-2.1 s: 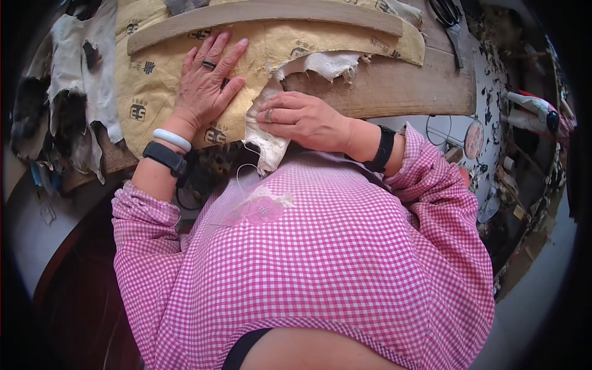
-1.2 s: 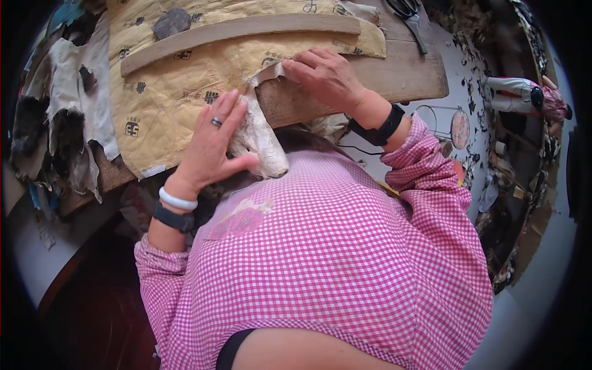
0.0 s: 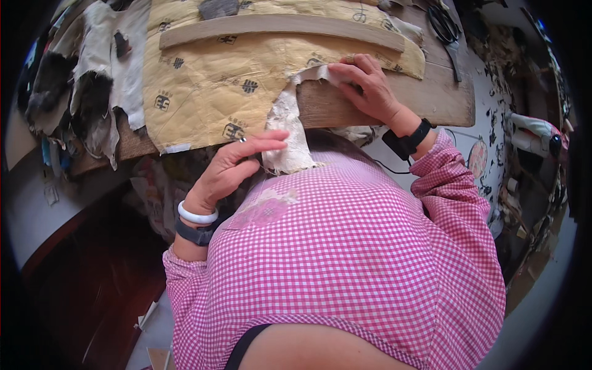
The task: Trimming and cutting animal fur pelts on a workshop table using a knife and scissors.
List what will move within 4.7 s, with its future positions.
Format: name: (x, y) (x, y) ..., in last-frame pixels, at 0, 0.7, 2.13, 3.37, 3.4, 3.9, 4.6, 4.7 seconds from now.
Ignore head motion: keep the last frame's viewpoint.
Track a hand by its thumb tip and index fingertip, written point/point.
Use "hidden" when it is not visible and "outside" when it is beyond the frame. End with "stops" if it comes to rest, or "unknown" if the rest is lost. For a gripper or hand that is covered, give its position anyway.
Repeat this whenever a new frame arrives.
gray-brown fur pelt: (94, 74) (94, 74) (91, 79) (104, 44) (106, 44) (98, 53) (118, 46) (119, 46)
left hand: (253, 170)/(284, 147) (138, 137)/(130, 121) (80, 55)/(82, 49) (140, 54)/(140, 34) (140, 54)/(141, 34) (89, 41)/(91, 33) (87, 72)/(78, 57) (91, 70)/(88, 53)
right hand: (343, 85)/(334, 69) (282, 83)/(274, 68) (179, 114)/(170, 83) (175, 115)/(164, 86) stops

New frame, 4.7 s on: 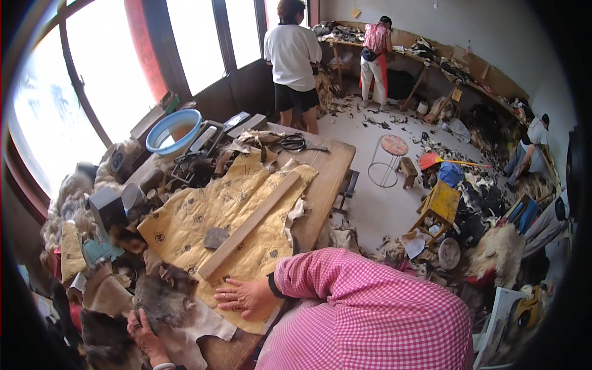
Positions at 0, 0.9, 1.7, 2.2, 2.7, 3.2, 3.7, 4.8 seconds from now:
gray-brown fur pelt: (165, 298) (144, 324) stops
fan-bladed fur knife: (315, 148) (315, 148) (315, 148) (315, 148) (315, 148) (310, 150) (313, 152) (314, 162)
left hand: (148, 325)/(137, 310) (140, 340)/(135, 338) (246, 323)/(221, 308) (243, 327)/(220, 321) (226, 332)/(212, 330) stops
right hand: (244, 317)/(220, 306) (245, 315)/(221, 307) (243, 319)/(218, 307) (270, 258)/(259, 253) (316, 159)/(317, 153) (320, 160)/(319, 152) (328, 159)/(325, 153) (322, 153)/(323, 151)

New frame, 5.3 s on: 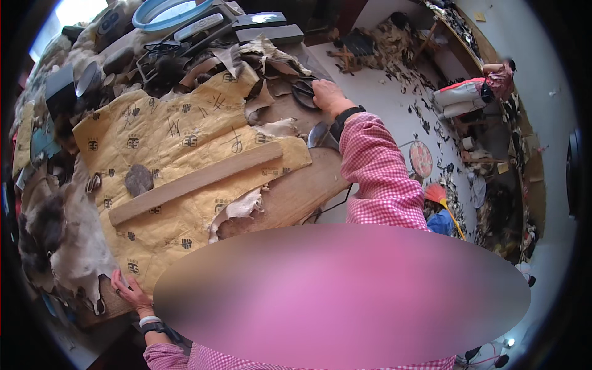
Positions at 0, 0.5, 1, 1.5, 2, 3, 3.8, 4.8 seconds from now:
yellow padded pattern sheet: (171, 171) (171, 171) (172, 170) (167, 174) (168, 176) (161, 183) (166, 180) (166, 180)
large black scissors: (306, 92) (321, 96) stops
small brown fur scrap: hidden hidden hidden hidden hidden (275, 73) (254, 17) (274, 65)
right hand: (314, 98)/(316, 88) (335, 103)/(331, 94) (248, 84)/(250, 72) (224, 114)/(222, 113) (226, 94)/(225, 80) (202, 155)/(204, 145) (262, 24)/(262, 16) (270, 78)/(275, 72)

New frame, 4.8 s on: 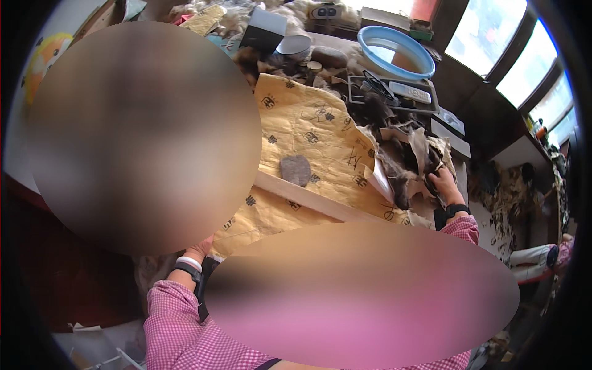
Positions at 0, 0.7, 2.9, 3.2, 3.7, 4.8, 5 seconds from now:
yellow padded pattern sheet: (305, 176) (305, 176) (305, 176) (305, 176) (318, 197) (291, 208) (287, 206)
large white-backed fur pelt: (215, 157) (215, 157) (215, 157) (215, 157) (232, 188) (223, 189) (222, 188)
small brown fur scrap: (438, 166) (441, 154) hidden hidden hidden hidden hidden
left hand: (213, 224)/(204, 210) (216, 223)/(206, 210) (211, 205)/(207, 195) (228, 162)/(226, 157) (274, 104)/(268, 95) (261, 165)/(274, 162) (257, 166)/(267, 165)
right hand: (429, 174)/(434, 171) (444, 160)/(449, 159) (344, 228)/(350, 202) (337, 235)/(345, 205) (321, 263)/(336, 245) (324, 267)/(336, 245) (323, 268)/(336, 245)

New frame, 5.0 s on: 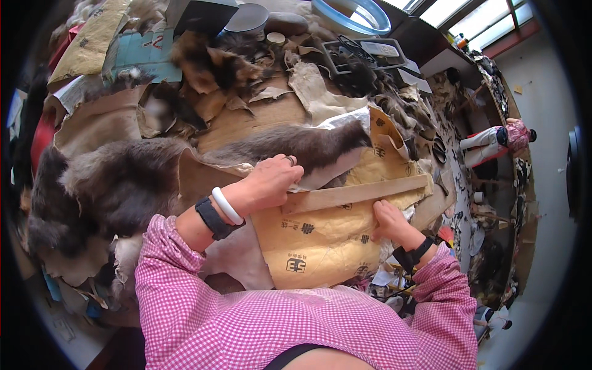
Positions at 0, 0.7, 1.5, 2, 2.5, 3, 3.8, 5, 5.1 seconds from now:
yellow padded pattern sheet: (328, 208) (316, 178) stops
large white-backed fur pelt: (233, 227) (231, 207) stops
gray-brown fur pelt: (132, 183) (132, 183) (132, 183) (132, 183) (169, 188) (173, 212) (199, 238) stops
dark brown fur pelt: (57, 217) (57, 217) (57, 217) (57, 217) (69, 228) (109, 264) (139, 278) hidden hidden
black fur pelt with cream backing: (102, 120) (102, 120) (102, 120) (102, 120) (92, 139) (76, 196) (82, 168) (36, 249) (36, 249)
left hand: (281, 186)/(293, 180) (216, 105)/(200, 88) (207, 104)/(199, 89) (146, 81)/(115, 60) (134, 183)/(123, 170) (144, 214)/(131, 198) (49, 206)/(43, 196) (131, 205)/(111, 184) (123, 201)/(102, 183)
right hand: (375, 237)/(377, 215) (376, 235)/(381, 215) (376, 234)/(379, 212) (375, 233)/(380, 213) (375, 231)/(380, 211) (374, 227)/(379, 208) stops

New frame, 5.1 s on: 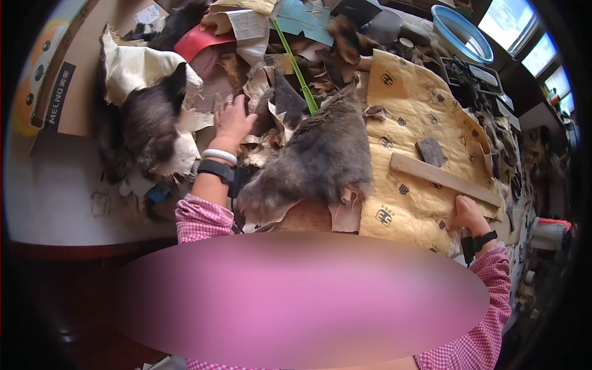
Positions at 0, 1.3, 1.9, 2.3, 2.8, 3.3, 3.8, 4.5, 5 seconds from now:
pale hide scrap with gray fur: (216, 95) (211, 83) (220, 87) (220, 87) hidden hidden hidden hidden hidden
dark gray triangular scrap: (288, 97) (288, 97) (288, 97) (292, 93) (221, 59) (221, 70) hidden hidden hidden
green plastic fly swatter: (296, 67) (296, 67) (296, 67) (296, 67) (296, 67) (296, 67) (292, 60) (259, 36) (217, 21)
small yellow pattern piece: (248, 5) (248, 5) (248, 5) (248, 5) (248, 5) (248, 5) (248, 5) outside outside
gray-white cardboard strip: (249, 32) (249, 32) (249, 32) (249, 32) (249, 32) (249, 32) (249, 32) (274, 25) (228, 18)
left hand: (254, 115)/(241, 94) (220, 96)/(218, 92) (286, 111)/(273, 83) (284, 107)/(288, 91) (219, 87)/(216, 57) (197, 87)/(179, 70) (318, 106)/(313, 85) (274, 61)/(278, 55) (243, 36)/(228, 22)

